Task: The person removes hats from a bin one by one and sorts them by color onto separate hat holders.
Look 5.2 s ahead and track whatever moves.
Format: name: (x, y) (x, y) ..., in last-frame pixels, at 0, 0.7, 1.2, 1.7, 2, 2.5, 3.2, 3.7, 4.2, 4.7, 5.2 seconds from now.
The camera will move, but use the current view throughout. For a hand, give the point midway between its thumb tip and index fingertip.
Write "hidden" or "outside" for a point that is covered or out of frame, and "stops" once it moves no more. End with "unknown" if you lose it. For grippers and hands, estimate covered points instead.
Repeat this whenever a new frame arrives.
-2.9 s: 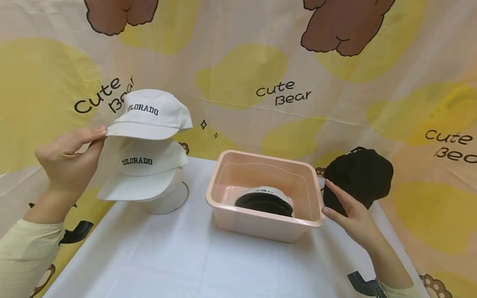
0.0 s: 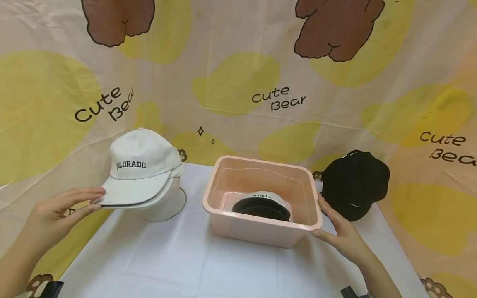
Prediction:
left hand: (97, 202) (131, 178) (171, 164) (213, 156) (233, 156) (250, 160) (252, 186) (253, 196) (254, 198) (252, 197) (254, 202)

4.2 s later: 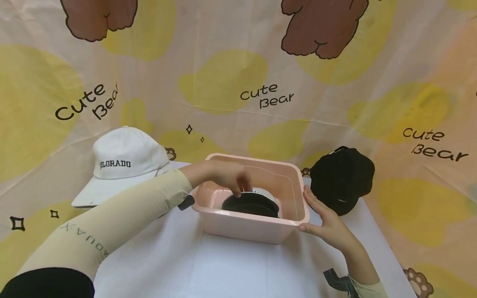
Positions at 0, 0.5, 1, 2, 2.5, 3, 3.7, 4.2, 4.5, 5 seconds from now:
white Colorado baseball cap: (258, 192) (259, 193) (259, 195) (261, 194) (254, 192) (253, 188) (251, 179) (251, 173) (251, 169) (254, 163)
left hand: (242, 195) (241, 195) (242, 199) (238, 198) (241, 184) (245, 176) (244, 157) (241, 146) (237, 139) (235, 131)

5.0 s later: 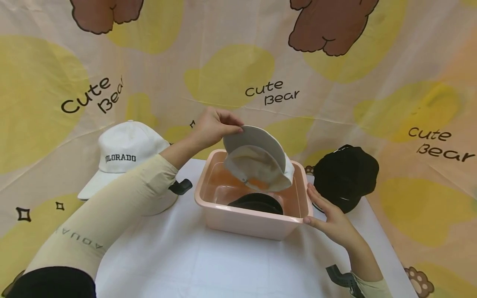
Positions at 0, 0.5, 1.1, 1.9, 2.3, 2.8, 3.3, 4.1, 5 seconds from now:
white Colorado baseball cap: (259, 160) (262, 149) (262, 128) (227, 116) (203, 108) (178, 101) (158, 99) (141, 113) (135, 142)
left hand: (240, 128) (232, 120) (215, 110) (176, 109) (147, 105) (122, 101) (102, 101) (90, 122) (80, 163)

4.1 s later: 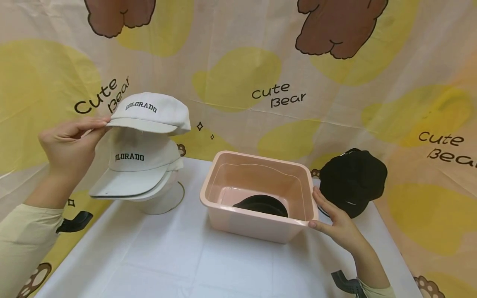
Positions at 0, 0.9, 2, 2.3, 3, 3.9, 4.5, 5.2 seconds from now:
white Colorado baseball cap: (151, 113) (144, 141) (140, 158) stops
left hand: (102, 122) (91, 161) (90, 190) (91, 189) (100, 164) (142, 152) (177, 162) (202, 180)

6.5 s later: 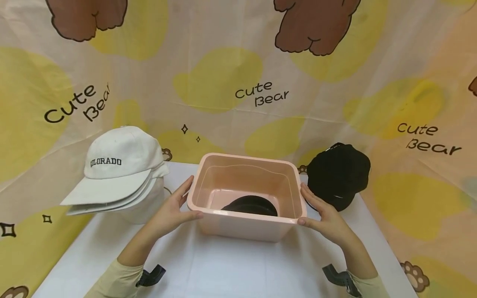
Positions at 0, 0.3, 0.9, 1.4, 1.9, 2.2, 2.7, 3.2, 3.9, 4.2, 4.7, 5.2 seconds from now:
black Colorado baseball cap: (250, 204) (250, 204) (250, 204) (250, 204) (250, 204) (250, 204) (250, 204) (251, 197) (253, 182) (254, 176) (257, 163) (267, 145)
right hand: (297, 205) (298, 204) (297, 188) (278, 170) (258, 184) (253, 194) (252, 202) (256, 185) (271, 163) (276, 156) (288, 145) (304, 134)

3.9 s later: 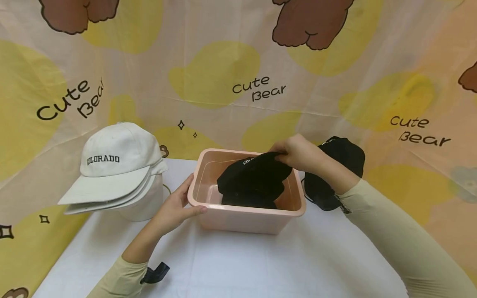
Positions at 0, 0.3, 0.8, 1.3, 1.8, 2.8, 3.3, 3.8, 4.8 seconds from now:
black Colorado baseball cap: (253, 177) (254, 171) (257, 158) (267, 140) (277, 124) (320, 99) (333, 100) (340, 112) (342, 137)
right hand: (270, 158) (276, 151) (288, 140) (303, 128) (318, 118) (360, 101) (372, 105) (376, 119) (375, 149)

